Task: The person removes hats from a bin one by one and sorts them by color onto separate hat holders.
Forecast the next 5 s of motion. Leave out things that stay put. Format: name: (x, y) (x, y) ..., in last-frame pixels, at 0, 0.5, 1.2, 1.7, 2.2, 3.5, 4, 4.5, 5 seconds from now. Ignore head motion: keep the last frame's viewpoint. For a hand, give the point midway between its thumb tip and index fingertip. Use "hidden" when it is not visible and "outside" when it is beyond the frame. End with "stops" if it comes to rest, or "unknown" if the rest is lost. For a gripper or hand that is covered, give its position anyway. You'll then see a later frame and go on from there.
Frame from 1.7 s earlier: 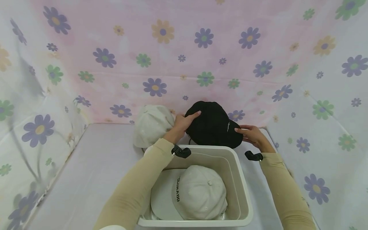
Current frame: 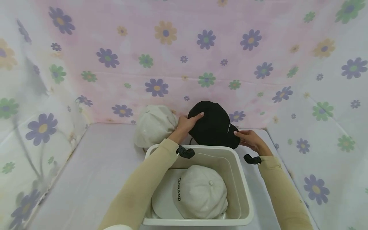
left hand: (192, 116) (187, 113) (167, 98) (167, 127) (181, 138) (209, 157) (217, 182) (218, 187) (221, 193)
right hand: (232, 132) (235, 131) (229, 131) (220, 159) unknown

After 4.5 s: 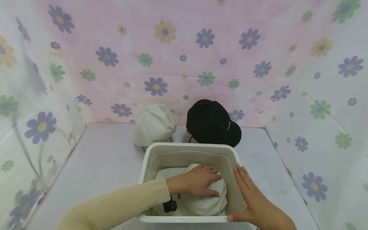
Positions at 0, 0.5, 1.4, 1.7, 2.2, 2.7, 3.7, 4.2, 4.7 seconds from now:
white cap with black lettering: (195, 193) (195, 194) (195, 193) (195, 193) (196, 192) (196, 192) (197, 191) (201, 190) (201, 189)
left hand: (217, 185) (221, 191) (215, 186) (213, 185) (215, 181) (210, 183) (206, 180) (208, 175) (207, 169)

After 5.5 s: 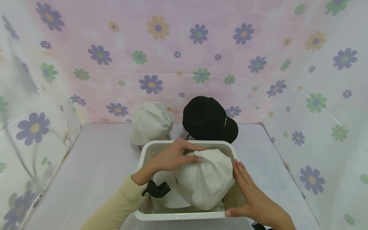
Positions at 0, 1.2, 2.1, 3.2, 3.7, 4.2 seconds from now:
white cap with black lettering: (199, 179) (158, 107) (153, 122) stops
left hand: (202, 157) (157, 83) (159, 103) (151, 104) (134, 109) (114, 131)
right hand: (225, 186) (225, 186) (225, 186) (225, 186) (201, 152) (166, 104)

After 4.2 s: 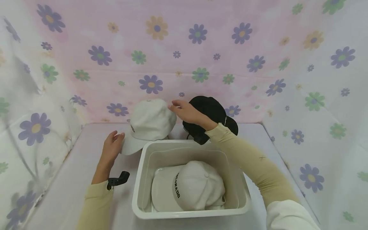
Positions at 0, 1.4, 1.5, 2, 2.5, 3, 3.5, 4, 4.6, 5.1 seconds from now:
left hand: (114, 131) (118, 127) (119, 127) (126, 134) (131, 136) (132, 134) (133, 137) (131, 142) (110, 148) (98, 129)
right hand: (166, 104) (163, 108) (162, 103) (161, 116) (162, 118) (163, 119) (162, 120) (161, 120) (170, 114) (194, 134)

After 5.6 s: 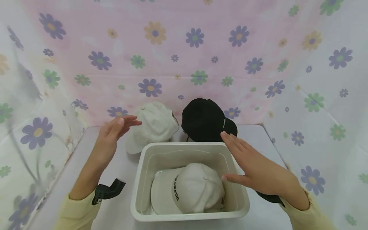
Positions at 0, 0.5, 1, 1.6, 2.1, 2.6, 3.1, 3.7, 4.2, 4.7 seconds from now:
left hand: (129, 119) (158, 124) (192, 138) (204, 157) (204, 170) (205, 184) (206, 184) (207, 181) (209, 178) (208, 171)
right hand: (217, 155) (217, 179) (221, 183) (223, 188) stops

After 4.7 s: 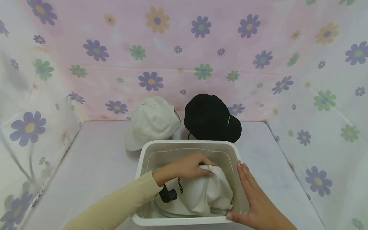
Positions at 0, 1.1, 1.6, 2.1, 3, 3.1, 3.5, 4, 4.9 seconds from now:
white cap with black lettering: (198, 190) (200, 187) (200, 186) (198, 157) (156, 115) (155, 113) (147, 110) (152, 115) (155, 120)
left hand: (212, 172) (214, 162) (211, 160) (197, 125) (163, 88) (161, 87) (150, 83) (155, 89) (160, 104)

